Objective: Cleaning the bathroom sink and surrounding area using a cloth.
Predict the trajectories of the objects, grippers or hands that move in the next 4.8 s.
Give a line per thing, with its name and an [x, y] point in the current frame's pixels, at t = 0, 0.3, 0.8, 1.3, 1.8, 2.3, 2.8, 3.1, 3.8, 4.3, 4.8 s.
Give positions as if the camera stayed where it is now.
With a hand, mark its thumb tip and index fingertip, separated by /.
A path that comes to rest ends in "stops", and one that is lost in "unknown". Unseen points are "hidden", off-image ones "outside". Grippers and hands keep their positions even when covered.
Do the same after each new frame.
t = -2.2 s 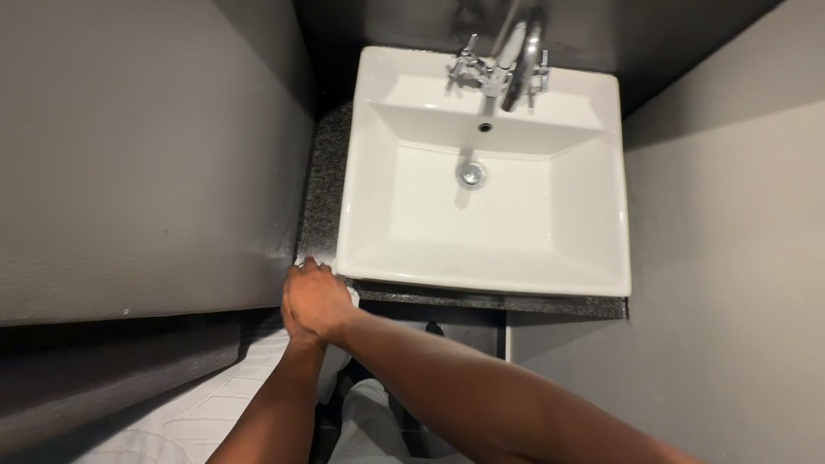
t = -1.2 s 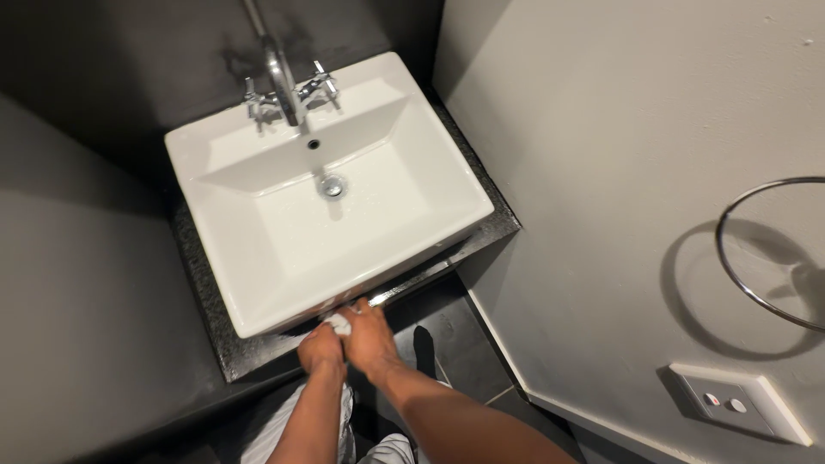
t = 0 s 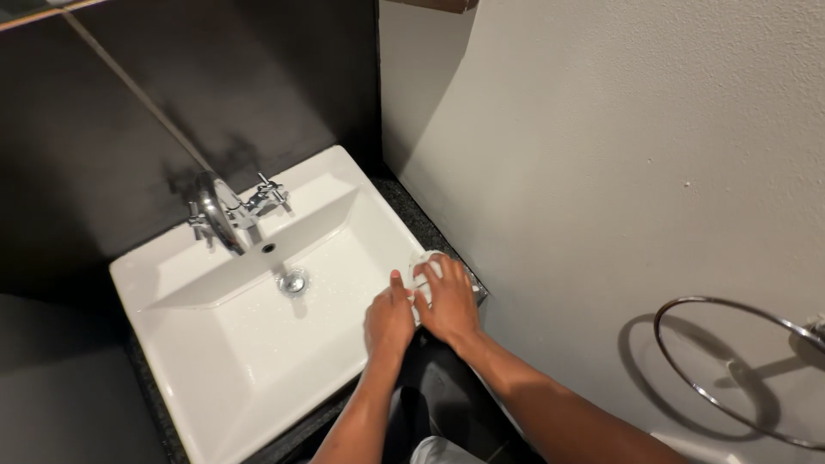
white cleaning cloth: [423, 277] [319, 358] [385, 315] [348, 355] [261, 381] [255, 291] [264, 326] [303, 309] [299, 236] [273, 121] [217, 66]
left hand: [393, 272]/[410, 292] [296, 322]/[290, 338] [270, 386]/[276, 380] [262, 384]/[270, 381] [223, 337]/[218, 338] [218, 267]/[226, 281] [201, 289]/[247, 297] [234, 300]/[265, 299] [196, 246]/[225, 246] [224, 167]/[219, 174] [221, 187]/[225, 177]
right hand: [417, 294]/[418, 274] [296, 378]/[299, 356] [363, 335]/[371, 315] [336, 369]/[335, 348] [246, 339]/[247, 342] [257, 252]/[248, 251] [238, 302]/[234, 304] [296, 276]/[288, 298] [300, 212]/[301, 215] [294, 112]/[289, 100] [188, 96]/[191, 29]

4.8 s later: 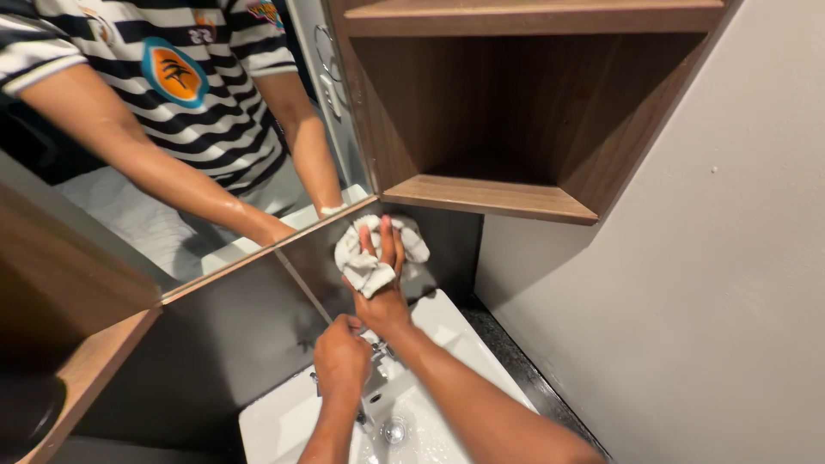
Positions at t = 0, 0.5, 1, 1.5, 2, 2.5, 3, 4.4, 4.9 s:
white cleaning cloth: [376, 253] [369, 264] [424, 262] [455, 221] [456, 268] [432, 289] [418, 293] [364, 291] [360, 314]
left hand: [353, 340]/[355, 329] [348, 332]/[342, 320] [348, 338]/[342, 320] [343, 343]/[341, 322] [343, 340]/[344, 326] [352, 337]/[344, 330] [408, 322]/[384, 319] [336, 354]/[340, 336] [332, 367]/[319, 353]
right hand: [350, 274]/[365, 229] [341, 292]/[357, 245] [400, 261]/[402, 250] [431, 207]/[455, 206] [456, 254]/[459, 252] [442, 260]/[438, 259] [443, 258]/[441, 259] [356, 326]/[353, 277] [386, 330]/[366, 329]

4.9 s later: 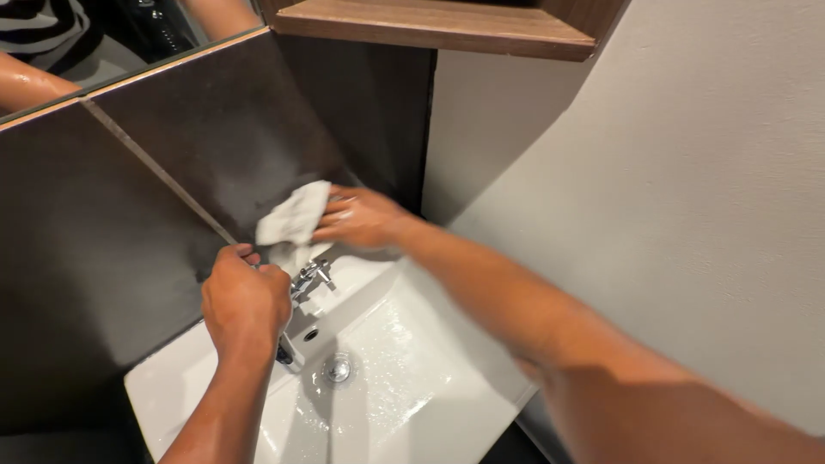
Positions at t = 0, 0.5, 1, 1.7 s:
white cleaning cloth: [297, 219] [260, 216] [317, 188] [270, 221]
left hand: [265, 268]/[248, 256] [274, 278]/[266, 260] [262, 268]/[263, 267] [250, 283]/[243, 304]
right hand: [330, 235]/[306, 236] [310, 227]/[284, 233] [335, 204]/[294, 196] [310, 219]/[287, 226]

